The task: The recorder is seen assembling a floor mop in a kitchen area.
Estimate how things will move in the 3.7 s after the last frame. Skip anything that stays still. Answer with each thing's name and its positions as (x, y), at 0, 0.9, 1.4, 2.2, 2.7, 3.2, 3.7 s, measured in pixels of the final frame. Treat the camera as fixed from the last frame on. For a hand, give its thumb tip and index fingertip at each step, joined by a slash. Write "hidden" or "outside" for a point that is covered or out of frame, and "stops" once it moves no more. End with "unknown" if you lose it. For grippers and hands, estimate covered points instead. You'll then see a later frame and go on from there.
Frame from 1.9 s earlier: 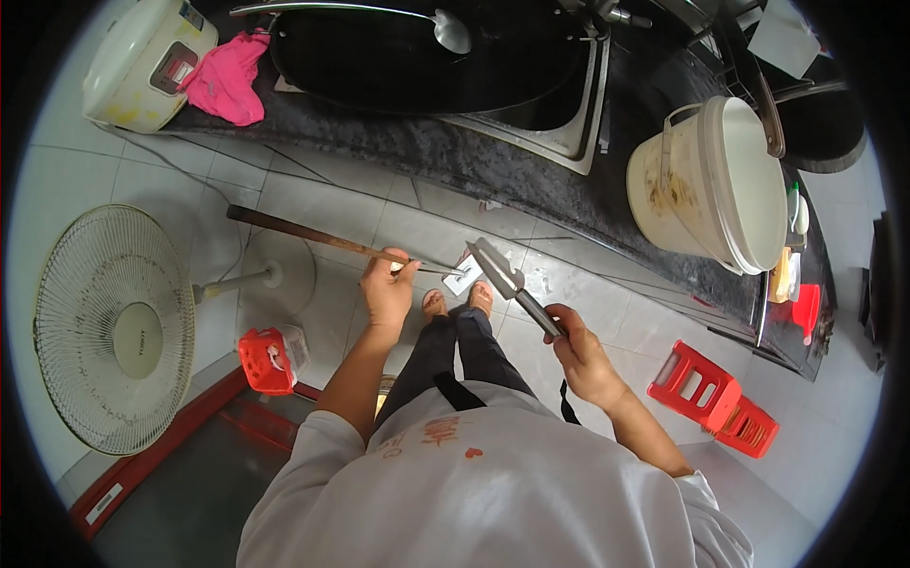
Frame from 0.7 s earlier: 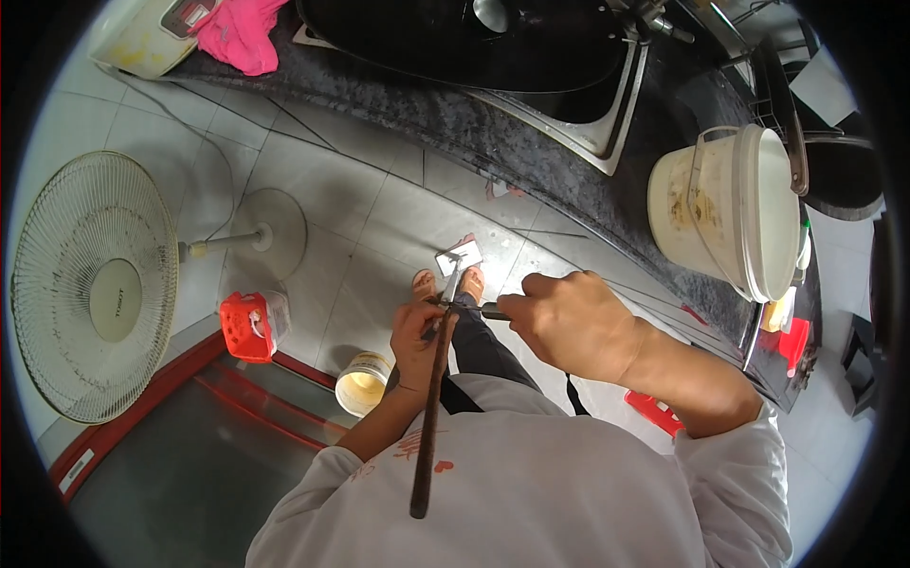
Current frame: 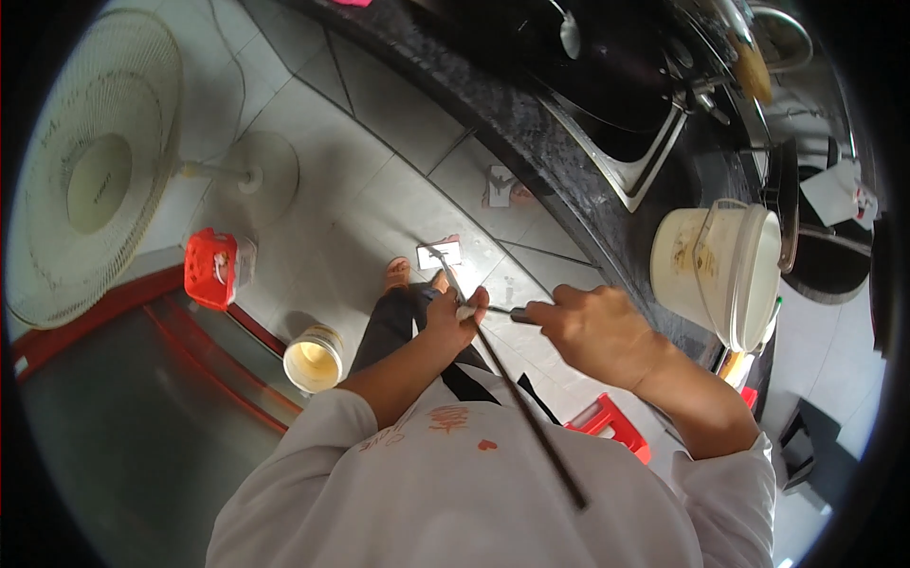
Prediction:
mop with brown rod and white flat head: (493, 355) (559, 285) (570, 276) (586, 318) (593, 323) (592, 328) (597, 331)
steel kitchen knife: (509, 312) (560, 286) (634, 228) stops
left hand: (453, 286)/(465, 285) (484, 257)/(489, 259) (487, 249)/(496, 250) (507, 274)/(513, 274) (513, 277)/(516, 277) (514, 277)/(520, 277) (510, 278)/(509, 278)
right hand: (563, 327)/(539, 315) (598, 312)/(585, 291) (659, 303)/(665, 283) (710, 342)/(687, 380) unknown

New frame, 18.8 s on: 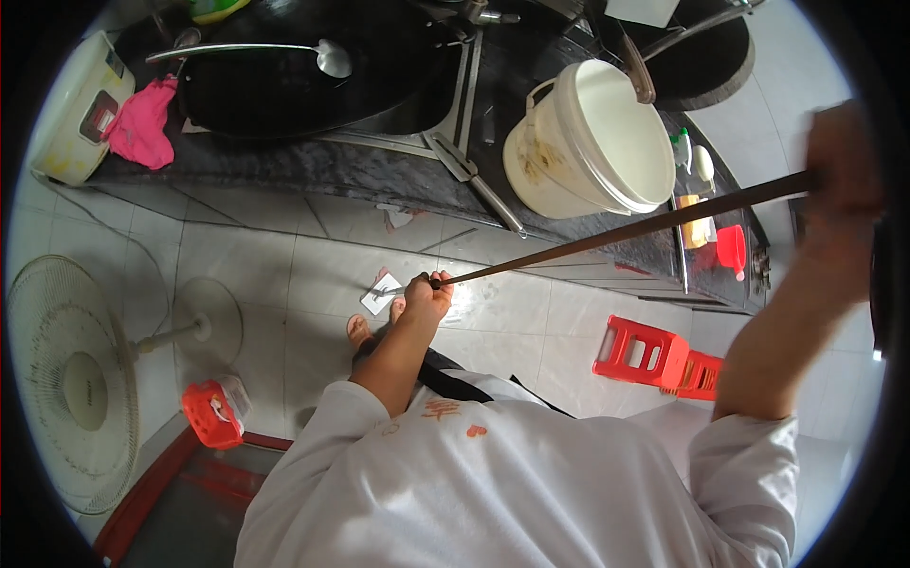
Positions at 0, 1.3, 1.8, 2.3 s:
mop with brown rod and white flat head: (533, 258) (436, 285) (417, 276) (432, 310)
silver metal mop pole: (678, 234) (678, 234) (700, 198) (654, 164)
left hand: (424, 278)/(424, 276) (421, 294)/(420, 281) (440, 284)/(432, 286) (453, 294)/(443, 292)

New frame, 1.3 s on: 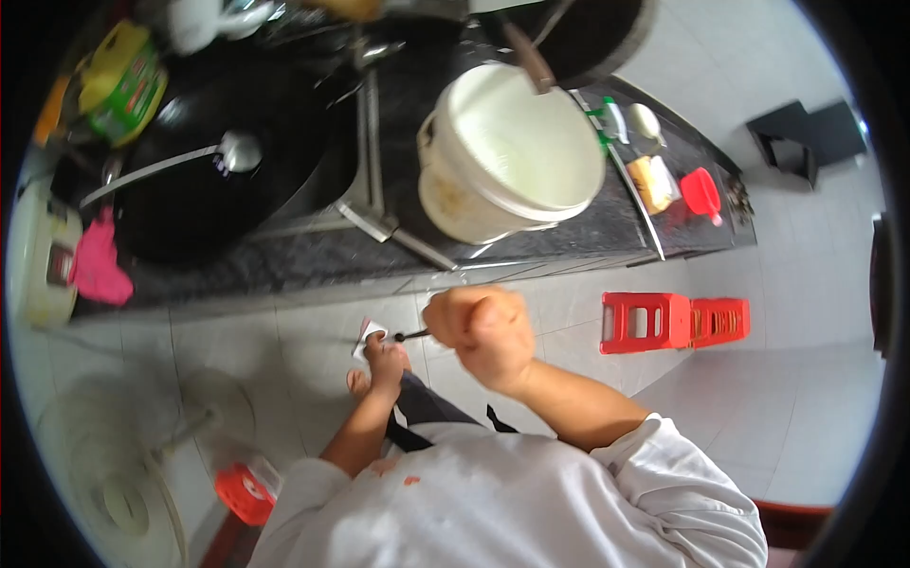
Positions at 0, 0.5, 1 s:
mop with brown rod and white flat head: (409, 335) (399, 323) (420, 352)
silver metal mop pole: (626, 177) (658, 178) (613, 148)
left hand: (410, 337)/(406, 325) (422, 327)/(416, 329) (437, 333)/(428, 332)
right hand: (505, 297)/(487, 331) (660, 207)/(652, 208) (626, 180)/(632, 178)

